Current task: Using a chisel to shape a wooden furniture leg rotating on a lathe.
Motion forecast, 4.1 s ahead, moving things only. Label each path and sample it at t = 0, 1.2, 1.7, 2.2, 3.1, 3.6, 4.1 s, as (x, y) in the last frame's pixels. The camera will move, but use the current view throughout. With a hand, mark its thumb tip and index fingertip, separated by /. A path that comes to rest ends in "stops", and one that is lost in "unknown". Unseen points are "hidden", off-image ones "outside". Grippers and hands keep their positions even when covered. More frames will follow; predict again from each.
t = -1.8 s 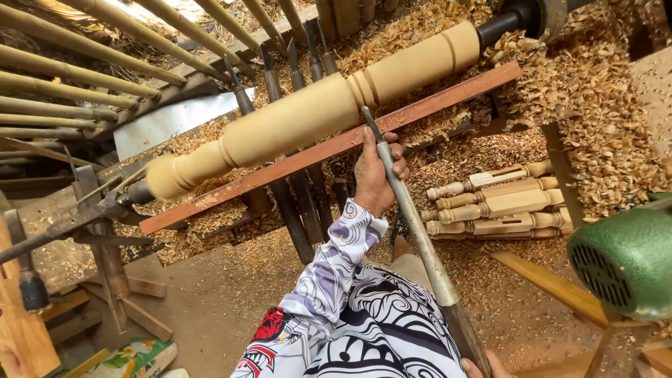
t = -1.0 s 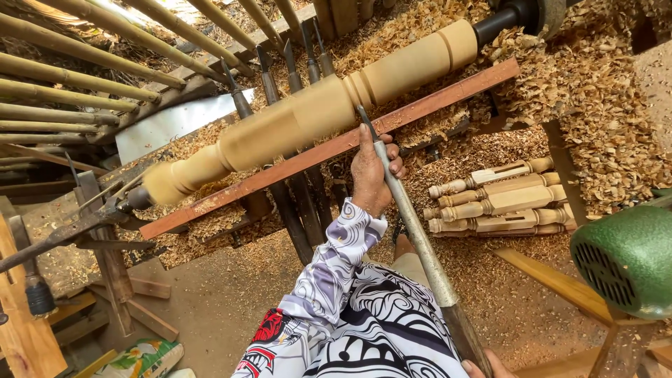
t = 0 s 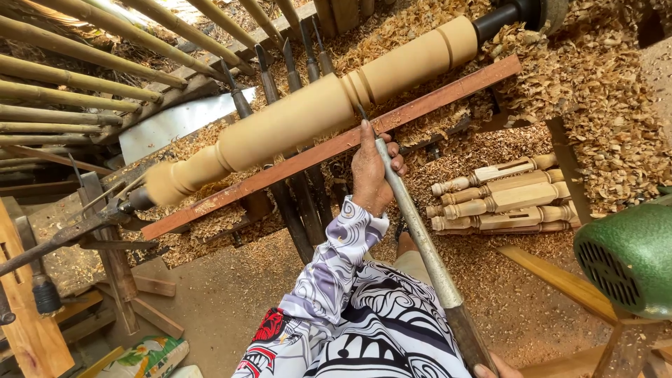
long metal turning chisel with wooden handle: (424, 240) (427, 237) (431, 239) (431, 232) (438, 220) (441, 220) (447, 221)
left hand: (361, 123)/(386, 140) (367, 122)/(389, 139) (366, 121)/(389, 140) (378, 126)/(400, 138) (380, 113)/(405, 131) stops

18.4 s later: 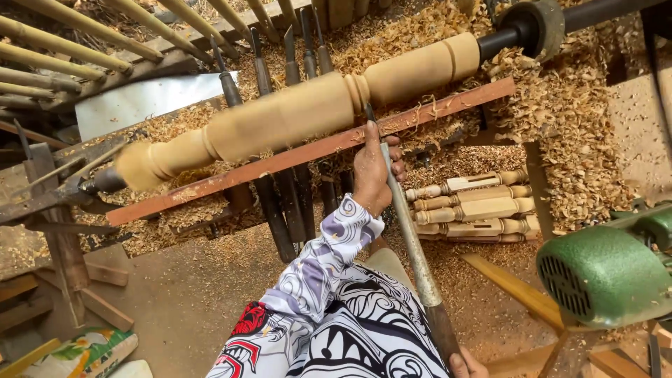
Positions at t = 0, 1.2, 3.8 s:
long metal turning chisel with wooden handle: (412, 237) (412, 235) (430, 237)
right hand: (455, 354)/(447, 340) (452, 351)/(448, 343) (480, 367)/(494, 361)

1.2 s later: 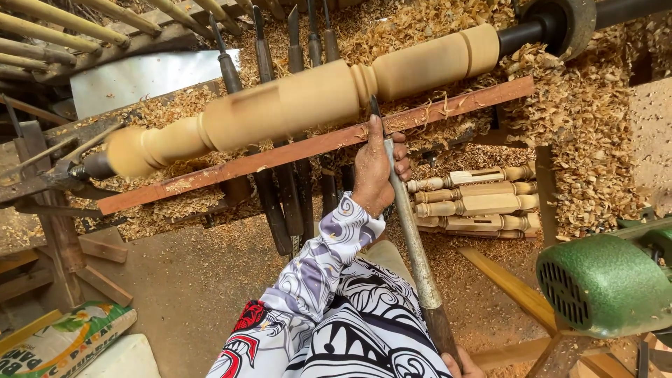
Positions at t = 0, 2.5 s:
long metal turning chisel with wooden handle: (413, 236) (431, 239)
right hand: (446, 351)/(442, 342) (472, 368)/(486, 362)

